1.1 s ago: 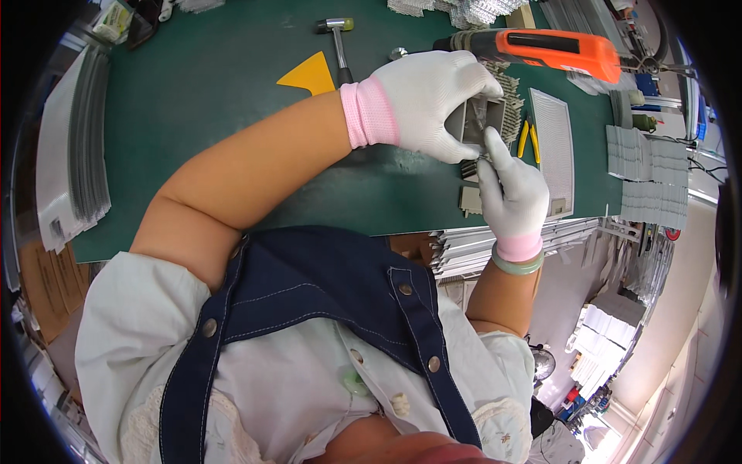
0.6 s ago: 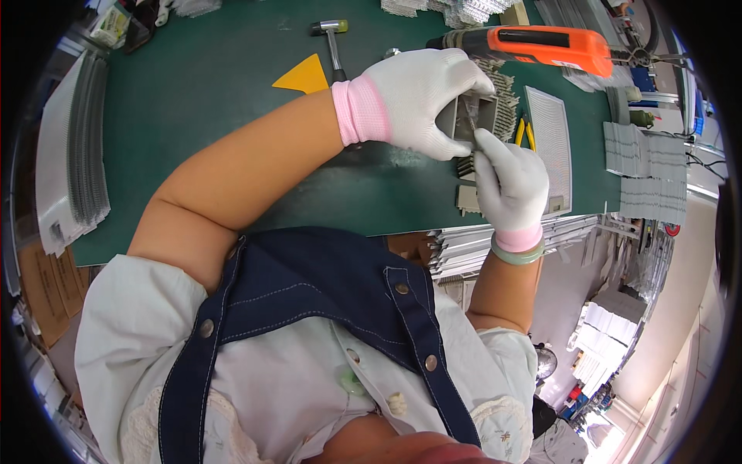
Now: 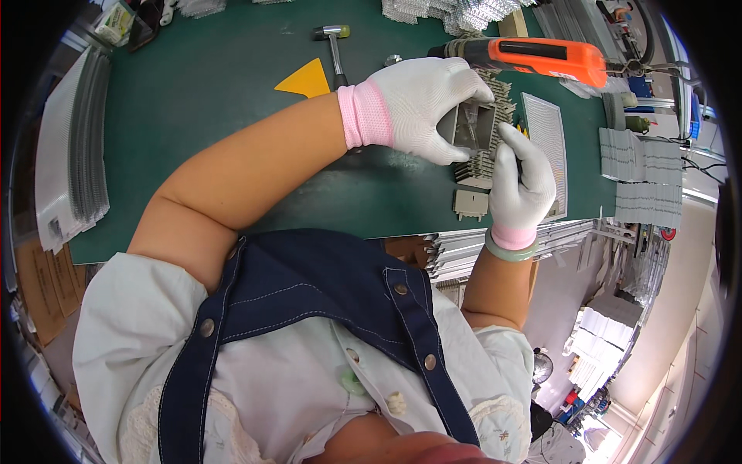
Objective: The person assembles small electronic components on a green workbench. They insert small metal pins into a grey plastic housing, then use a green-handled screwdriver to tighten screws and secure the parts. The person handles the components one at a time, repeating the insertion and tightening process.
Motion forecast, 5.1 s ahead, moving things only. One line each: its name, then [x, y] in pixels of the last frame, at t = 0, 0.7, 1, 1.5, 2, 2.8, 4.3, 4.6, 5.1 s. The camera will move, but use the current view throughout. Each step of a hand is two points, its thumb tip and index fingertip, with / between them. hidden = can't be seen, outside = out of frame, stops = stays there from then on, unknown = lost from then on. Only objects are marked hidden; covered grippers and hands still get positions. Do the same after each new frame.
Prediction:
orange electric screwdriver: [524, 57] [567, 141] [583, 229] [524, 253] [489, 231] [497, 235] [493, 233] [498, 233] [505, 236]
grey open box with screws: [470, 128] [474, 251] [470, 323] [447, 326] [429, 297] [435, 299] [434, 301] [438, 301] [440, 299]
left hand: [458, 149]/[484, 97] [443, 276]/[512, 220] [433, 342]/[515, 302] [415, 346]/[469, 312] [408, 313]/[447, 281] [415, 316]/[453, 279] [421, 321]/[451, 277] [423, 325]/[455, 278] [428, 319]/[462, 276]
right hand: [498, 144]/[504, 126] [523, 143]/[530, 134] [534, 223]/[543, 211] [484, 266]/[499, 252] [459, 242]/[473, 229] [466, 243]/[478, 232] [461, 242]/[471, 230] [465, 239]/[476, 230] [473, 238]/[490, 230]

